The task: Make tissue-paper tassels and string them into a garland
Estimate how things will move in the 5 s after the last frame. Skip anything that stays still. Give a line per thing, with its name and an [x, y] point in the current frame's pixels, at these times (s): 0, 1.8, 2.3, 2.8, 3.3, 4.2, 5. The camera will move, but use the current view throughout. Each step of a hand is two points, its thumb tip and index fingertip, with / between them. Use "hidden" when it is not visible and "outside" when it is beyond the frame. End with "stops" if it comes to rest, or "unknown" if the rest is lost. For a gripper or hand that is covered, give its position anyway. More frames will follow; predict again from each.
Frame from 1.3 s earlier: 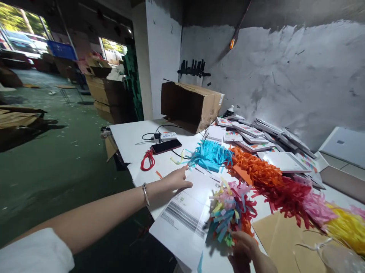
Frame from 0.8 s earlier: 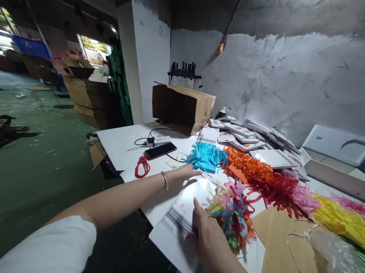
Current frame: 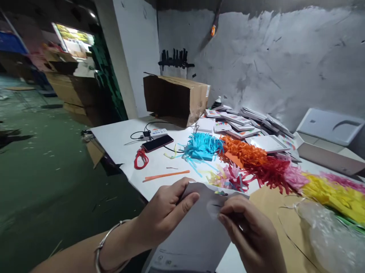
white packet with colourful bunting print: [191, 231] [179, 186] [185, 178] [187, 175] [199, 184] [210, 197] [226, 236]
multicoloured tissue-paper tassel bunch: [229, 180] [229, 180] [227, 190] [237, 188] [233, 237] hidden hidden
left hand: [196, 194]/[192, 205] [158, 155]/[166, 153] [189, 197]/[194, 179] [192, 193]/[200, 188] [211, 202]/[216, 201] [193, 170]/[192, 162] [189, 251]/[202, 230]
right hand: [223, 215]/[221, 220] [227, 242]/[222, 213] [218, 175]/[227, 168] [243, 196]/[238, 175] [232, 220]/[223, 216] unknown

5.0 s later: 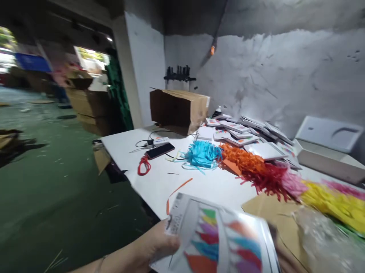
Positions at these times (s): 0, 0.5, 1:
white packet with colourful bunting print: [220, 239] [242, 258] outside
left hand: [183, 247]/[197, 231] outside/[208, 239] outside

